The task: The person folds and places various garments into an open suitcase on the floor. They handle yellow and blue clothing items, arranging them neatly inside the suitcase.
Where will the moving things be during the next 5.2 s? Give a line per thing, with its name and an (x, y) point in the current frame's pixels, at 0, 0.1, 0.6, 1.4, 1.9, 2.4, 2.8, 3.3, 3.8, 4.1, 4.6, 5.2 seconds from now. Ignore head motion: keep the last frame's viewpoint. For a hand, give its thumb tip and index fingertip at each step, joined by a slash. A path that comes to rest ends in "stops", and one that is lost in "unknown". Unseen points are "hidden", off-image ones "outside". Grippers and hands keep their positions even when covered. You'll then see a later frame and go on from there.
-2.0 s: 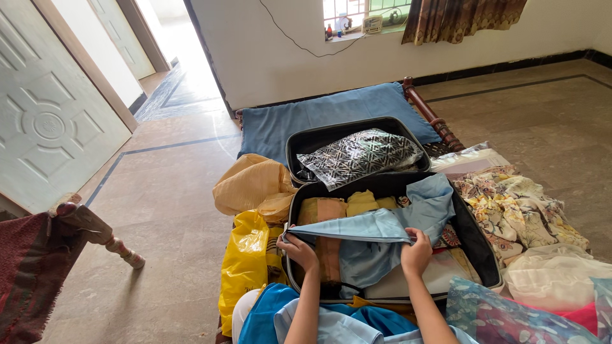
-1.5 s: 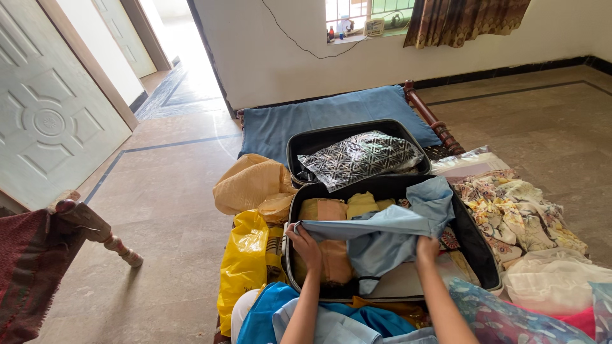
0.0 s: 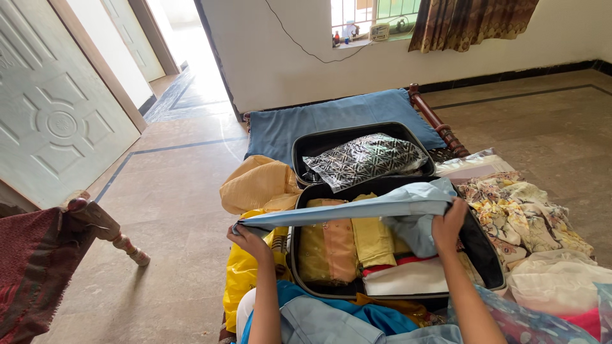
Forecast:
light blue garment with dark trim: (387, 208) (389, 210) (379, 237) (380, 234) (379, 234) (380, 236) (376, 234) (380, 230) (385, 229) (385, 230) (387, 232) (382, 233)
left hand: (237, 226)/(235, 224) (233, 228)/(231, 225) (239, 233)/(234, 235) (240, 237)/(237, 237) (243, 238)/(239, 236) (292, 225)/(279, 222) (395, 251)/(394, 248) (390, 245)/(390, 245) (389, 244)/(387, 239) (388, 244)/(385, 238) (376, 234)/(378, 229) (358, 229)/(358, 223)
right hand: (441, 209)/(449, 200) (438, 214)/(452, 200) (423, 251)/(430, 232) (407, 240)/(402, 232) (406, 235)/(402, 229) (401, 238)/(400, 228) (402, 239)/(404, 224) (403, 234)/(405, 227) (398, 244)/(397, 238) (397, 244)/(396, 237) (412, 234)/(418, 226) (401, 238)/(411, 243)

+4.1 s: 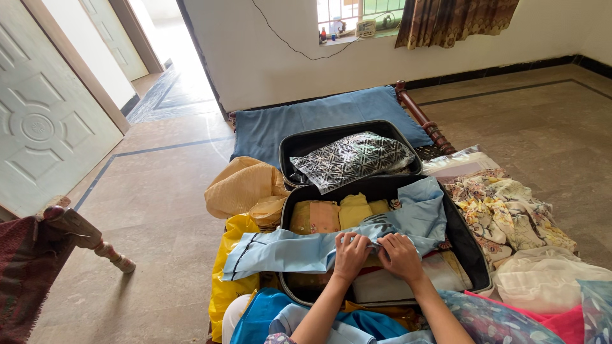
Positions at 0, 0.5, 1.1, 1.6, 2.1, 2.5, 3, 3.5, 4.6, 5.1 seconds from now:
light blue garment with dark trim: (368, 233) (371, 235) (366, 236) (365, 231) (374, 234) (375, 242) (377, 254) (371, 256) (368, 239) (371, 230)
left hand: (372, 247)/(368, 242) (359, 237)/(361, 232) (341, 233)/(341, 227) (343, 233)/(340, 228) (346, 234)/(346, 228) (352, 233)/(351, 229) (367, 249)/(365, 246) (367, 254)/(364, 250) (317, 262)/(318, 254) (300, 262)/(304, 256)
right hand: (381, 248)/(379, 240) (396, 237)/(402, 228) (385, 241)/(396, 244) (398, 235)/(395, 224) (416, 231)/(417, 219) (441, 231)/(424, 229) (397, 247)/(416, 244) (384, 252)/(375, 243) (418, 235)/(412, 225) (430, 222)/(425, 212)

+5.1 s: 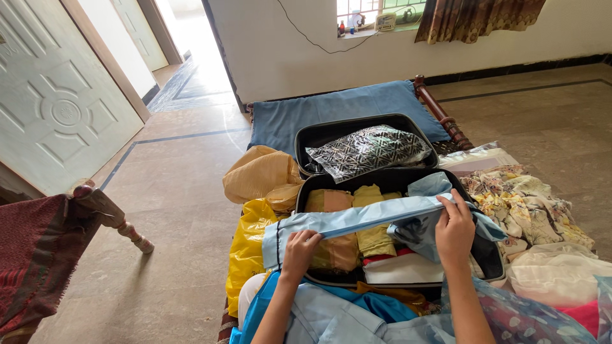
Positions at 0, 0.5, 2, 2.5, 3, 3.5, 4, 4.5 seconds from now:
light blue garment with dark trim: (387, 214) (398, 216) (370, 249) (365, 252) (347, 237) (341, 234) (341, 237) (345, 240)
left hand: (317, 241)/(321, 236) (289, 235)/(288, 229) (368, 244)/(362, 240) (371, 240)/(368, 233) (315, 203)/(310, 200) (288, 209)/(285, 208) (289, 210)/(286, 208) (294, 210)/(291, 208)
right hand: (445, 208)/(441, 199) (447, 205)/(445, 197) (344, 290)/(349, 285) (401, 243)/(396, 235) (430, 236)/(430, 229) (431, 221)/(436, 217) (443, 226)/(432, 218) (433, 226)/(430, 240)

